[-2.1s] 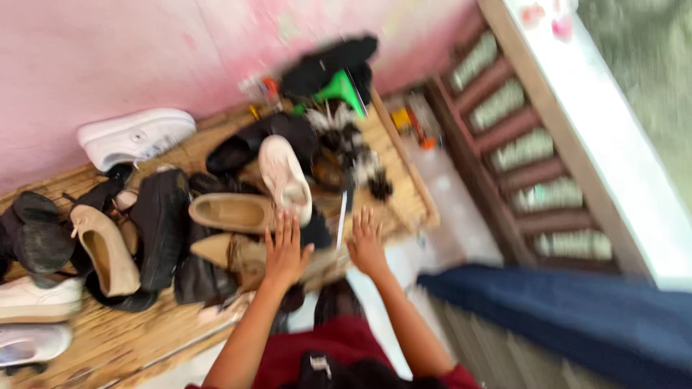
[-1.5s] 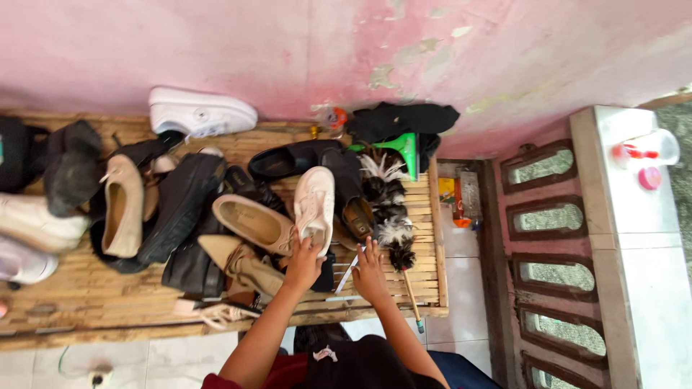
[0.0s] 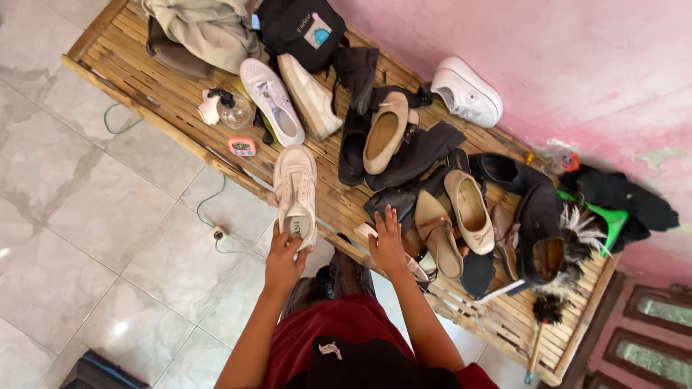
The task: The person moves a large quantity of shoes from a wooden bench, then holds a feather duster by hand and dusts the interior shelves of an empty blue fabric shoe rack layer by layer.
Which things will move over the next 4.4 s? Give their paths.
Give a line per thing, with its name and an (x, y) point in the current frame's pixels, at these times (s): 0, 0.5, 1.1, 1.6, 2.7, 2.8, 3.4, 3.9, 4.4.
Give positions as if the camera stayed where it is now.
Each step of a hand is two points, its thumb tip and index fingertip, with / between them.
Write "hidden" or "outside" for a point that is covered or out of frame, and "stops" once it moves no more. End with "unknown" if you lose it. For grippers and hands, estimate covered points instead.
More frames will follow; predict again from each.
cream lace-up sneaker: (295, 198) (279, 191) (259, 179) (258, 177) (464, 307) (484, 331) (518, 364) (517, 292) (525, 279)
cream lace-up sneaker: (309, 96) (309, 96) (311, 123) (313, 120) (474, 322) (481, 344) (472, 333) (489, 291) (489, 291)
white-handled brush: (502, 291) (502, 291) (502, 291) (502, 291) (502, 291) (502, 291) (502, 291) (502, 291) (507, 260)
left hand: (308, 246)/(304, 242) (296, 242)/(290, 236) (281, 234)/(274, 231) (279, 236)/(274, 227) (411, 346)/(405, 337) (426, 366)/(423, 355) outside/(454, 381) (459, 328)/(454, 320) (467, 317)/(460, 310)
right hand: (372, 233)/(376, 210) (349, 194)/(346, 178) (329, 162)/(325, 134) (309, 158)/(318, 137) (470, 375)/(492, 373) outside (476, 379)/(488, 375) (467, 294)/(472, 281) (459, 265)/(463, 262)

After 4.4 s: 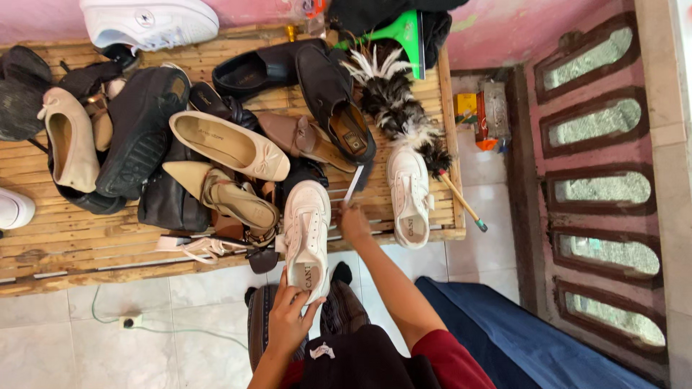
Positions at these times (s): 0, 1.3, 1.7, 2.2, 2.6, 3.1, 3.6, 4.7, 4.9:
cream lace-up sneaker: (306, 240) (383, 195) (373, 194) (372, 210) (384, 228) (371, 266) stops
cream lace-up sneaker: (409, 196) (409, 196) (405, 180) (403, 205) (419, 218) (418, 263) stops
white-handled brush: (355, 184) (452, 184) (444, 207) stops
tan pointed mule with brown straps: (221, 193) (221, 193) (221, 193) (221, 193) (221, 193) (221, 193) (268, 213) (132, 258) (127, 258)
left hand: (322, 299)/(310, 297) (377, 251)/(370, 248) (378, 245)/(371, 243) (385, 265)/(385, 255) (379, 281)/(383, 260) (273, 302)/(266, 278) (218, 295)/(204, 271) (132, 296)/(118, 275) (122, 297)/(111, 277)
right hand: (338, 213)/(343, 204) (432, 207)/(444, 195) (397, 228)/(411, 202) (407, 257)/(410, 248) (416, 270)/(426, 244) (386, 267)/(405, 242) (310, 230)/(322, 217) (241, 265)/(243, 256) (240, 249)/(240, 237)

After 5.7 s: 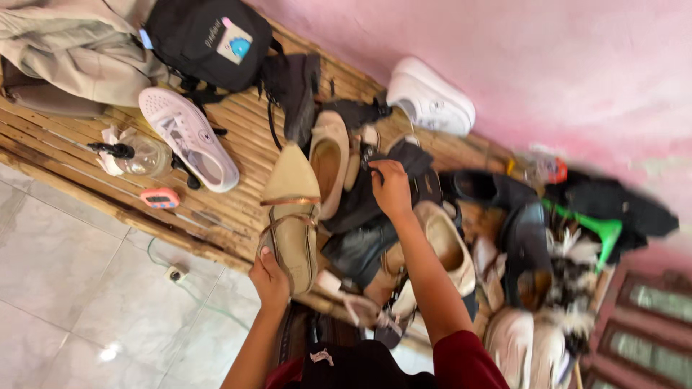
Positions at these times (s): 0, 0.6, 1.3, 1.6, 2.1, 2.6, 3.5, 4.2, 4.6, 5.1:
tan pointed mule with brown straps: (292, 216) (269, 220) (292, 241) (350, 296) (445, 346) (501, 322) (499, 293) (520, 293) stops
tan pointed mule with brown straps: (353, 168) (338, 178) (416, 191) (478, 351) (522, 383) (552, 333) (529, 299) (563, 307) (547, 301) (547, 301)
pale pink strappy sandal: (351, 300) (351, 300) (351, 300) (351, 300) (351, 300) (351, 300) (351, 300) (351, 300) (351, 300) (377, 270)
left hand: (267, 250)/(276, 261) (254, 252)/(253, 240) (272, 268)/(272, 253) (330, 311)/(324, 296) (418, 361)/(409, 337) (479, 338)/(467, 320) (486, 317)/(468, 292) (441, 306)/(438, 278) (424, 301)/(424, 280) (380, 281)/(385, 268)
right hand: (375, 173)/(372, 165) (338, 153)/(342, 147) (429, 201)/(435, 202) (499, 333)/(499, 340) outside (538, 364)/(557, 356) (528, 341)/(533, 331) (560, 339)/(568, 333) (522, 318)/(526, 312) (437, 305)/(437, 293)

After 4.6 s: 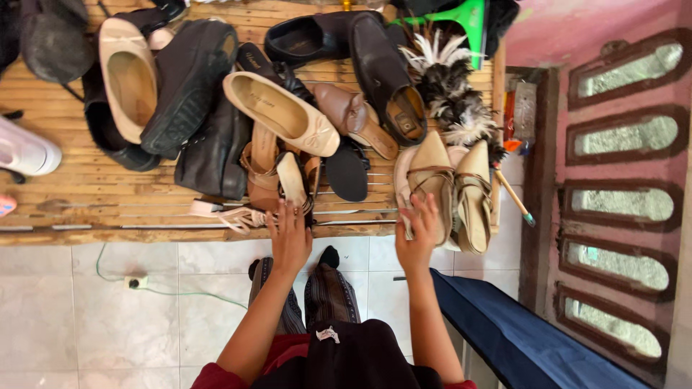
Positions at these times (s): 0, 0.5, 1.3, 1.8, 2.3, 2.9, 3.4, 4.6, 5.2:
pale pink strappy sandal: (232, 216) (212, 212) (261, 220) (299, 229) (271, 220) (400, 243) (396, 249) (336, 228) (347, 238)
black thick-soled loafer: (190, 88) (190, 88) (190, 88) (190, 88) (190, 88) (190, 88) (243, 153) (239, 170) (226, 190)
left hand: (307, 231)/(300, 207) (253, 224)/(253, 208) (202, 224)/(211, 220) (207, 239)/(204, 226) (200, 257)/(191, 237) (277, 292)/(278, 253) (228, 239)/(185, 227) (223, 253)/(220, 231) (215, 164)/(217, 143)
right hand: (402, 219)/(402, 211) (322, 232)/(318, 218) (304, 228)/(300, 218) (334, 264)/(325, 247) (284, 279)/(288, 255) (380, 308)/(392, 288) (386, 305)/(388, 292) (334, 287)/(338, 270) (342, 298)/(351, 278)

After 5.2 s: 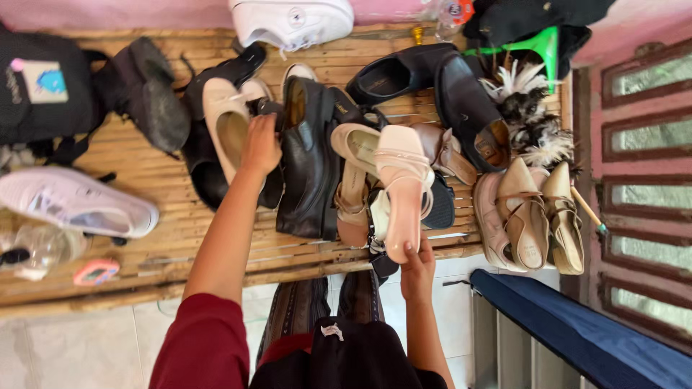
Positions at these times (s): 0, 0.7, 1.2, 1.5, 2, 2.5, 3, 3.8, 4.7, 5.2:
pale pink strappy sandal: (403, 191) (417, 210) (436, 215) (459, 241) (491, 233) (444, 212) (441, 208) (432, 202) (369, 236) (341, 234)
pale pink strappy sandal: (265, 109) (246, 155) (216, 162) (234, 203) (431, 233) (412, 202) (405, 194) (396, 203) (370, 199) (352, 184)
left hand: (274, 134)/(275, 113) (258, 165)/(240, 144) (233, 169)/(211, 136) (239, 233)/(201, 217) (438, 295)/(437, 291) (410, 251)/(408, 231) (412, 235)/(396, 223) (401, 234)/(393, 226) (377, 265)/(358, 243) (358, 257)/(347, 237)
right hand: (409, 243)/(412, 227) (422, 257)/(423, 245) (445, 257)/(440, 246) (472, 279)/(468, 268) (503, 281)/(498, 265) (458, 247)/(451, 238) (458, 242)/(452, 233) (439, 239)/(433, 232) (422, 285)/(417, 256) (404, 279)/(404, 262)

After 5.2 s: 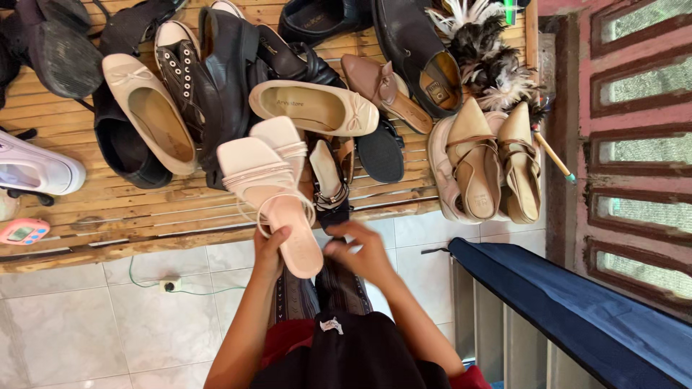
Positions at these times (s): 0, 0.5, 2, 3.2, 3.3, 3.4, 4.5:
pale pink strappy sandal: (270, 205) (248, 220) (430, 200) (413, 166) (413, 169) (412, 171) (423, 163)
pale pink strappy sandal: (281, 151) (255, 162) (382, 194) (377, 165) (378, 164) (377, 164) (384, 171)
black strappy flat sandal: (379, 152) (403, 167) (321, 74) stops
left hand: (287, 229)/(281, 208) (264, 245)/(256, 221) (382, 218)/(379, 208) (389, 196)/(365, 175) (388, 192)/(360, 174) (385, 189)/(355, 172) (343, 200)/(340, 172)
right hand: (329, 250)/(331, 233) (404, 181)/(423, 181) (430, 240)/(440, 225) (419, 187)/(429, 175) (419, 192)/(429, 181) (419, 202)/(429, 192) (409, 206)/(420, 188)

